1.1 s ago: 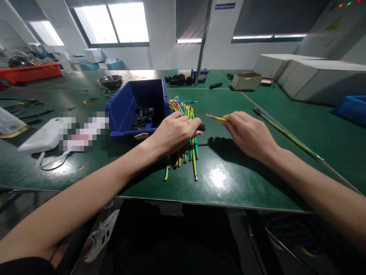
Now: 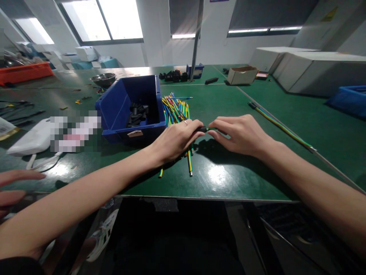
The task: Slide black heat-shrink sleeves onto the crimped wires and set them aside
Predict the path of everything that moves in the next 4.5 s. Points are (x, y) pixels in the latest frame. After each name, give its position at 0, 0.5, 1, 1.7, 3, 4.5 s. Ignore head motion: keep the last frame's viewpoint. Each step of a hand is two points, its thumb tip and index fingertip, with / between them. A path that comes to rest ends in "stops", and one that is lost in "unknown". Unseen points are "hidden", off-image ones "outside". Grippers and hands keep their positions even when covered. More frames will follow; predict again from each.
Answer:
short yellow-green wire: (209, 128) (226, 116) (219, 123) (220, 123) (216, 128) (219, 124)
black heat-shrink sleeve: (202, 128) (209, 117) (207, 123) (205, 122) (202, 125) (208, 123)
left hand: (204, 136)/(202, 130) (198, 123)/(196, 127) (201, 126)/(195, 138) (194, 120)/(191, 130) (192, 119)/(190, 129) (147, 119)/(151, 117)
right hand: (209, 133)/(211, 132) (221, 121)/(221, 122) (215, 127)/(214, 126) (218, 126)/(203, 118) (214, 131)/(201, 121) (218, 125)/(210, 120)

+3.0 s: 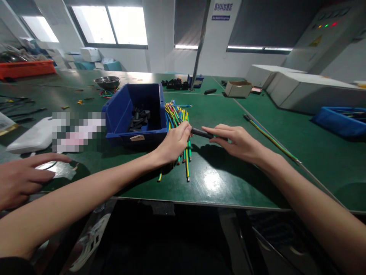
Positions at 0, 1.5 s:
left hand: (192, 127)/(190, 136) (149, 123)/(152, 122)
right hand: (211, 139)/(200, 129) (215, 133)/(208, 128)

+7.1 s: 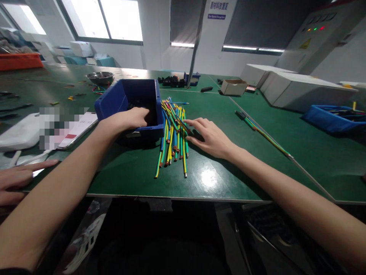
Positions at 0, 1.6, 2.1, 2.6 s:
long blue crimped wire: hidden hidden (195, 114) (237, 102)
right hand: (191, 136)/(187, 123) (191, 137)/(185, 133) (203, 119)/(204, 120) (279, 84)/(273, 89)

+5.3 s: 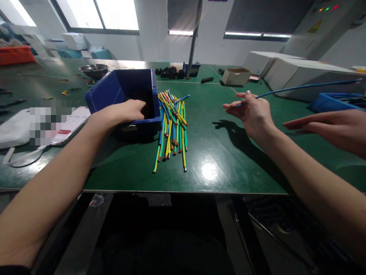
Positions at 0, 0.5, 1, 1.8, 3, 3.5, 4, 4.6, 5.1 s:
long blue crimped wire: (292, 89) (230, 87) (221, 94) (237, 88) (261, 133) (263, 132) (268, 136) (263, 141) (261, 139)
black heat-shrink sleeve: hidden hidden hidden (164, 81) (199, 133) (198, 134) (201, 135) (204, 137) (204, 137)
right hand: (247, 93)/(239, 95) (224, 94)/(223, 109) (224, 105)/(219, 107) (240, 95)/(238, 101) (246, 135)/(249, 137) (248, 133)/(253, 137) (243, 137)/(247, 140) (241, 143)/(251, 148) (241, 143)/(250, 149)

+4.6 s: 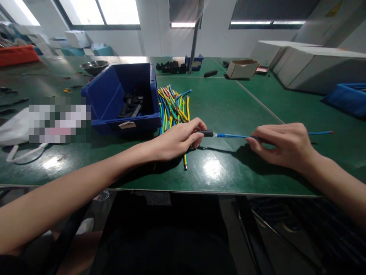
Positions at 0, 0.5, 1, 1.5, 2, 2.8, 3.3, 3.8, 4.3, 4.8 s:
black heat-shrink sleeve: (206, 134) (207, 133) (206, 134) (207, 136) (209, 140) (218, 140) (220, 139) (218, 138) (213, 135) (214, 134)
left hand: (204, 134)/(204, 137) (203, 135)/(204, 137) (204, 136)/(205, 137) (206, 139)/(205, 142) (205, 141)/(204, 143) (210, 146)/(207, 140) (208, 145)/(207, 142) (208, 143)/(204, 144) (205, 135)/(202, 140) (208, 131)/(201, 136)
right hand: (246, 139)/(257, 145) (246, 140)/(256, 146) (243, 140)/(250, 142) (244, 140)/(250, 143) unknown

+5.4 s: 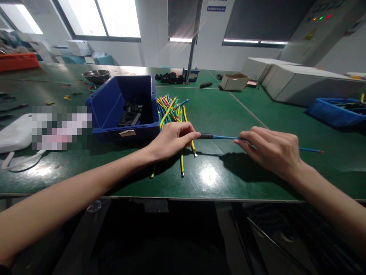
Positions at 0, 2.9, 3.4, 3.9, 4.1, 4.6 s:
long blue crimped wire: (257, 142) (262, 140) (262, 140) (262, 140) (262, 140) (231, 119)
black heat-shrink sleeve: (206, 136) (217, 116) (217, 116) (217, 116) (219, 116) (223, 115)
yellow wire with green stripe: (188, 123) (188, 123) (188, 131) (197, 130) (198, 119) (208, 126)

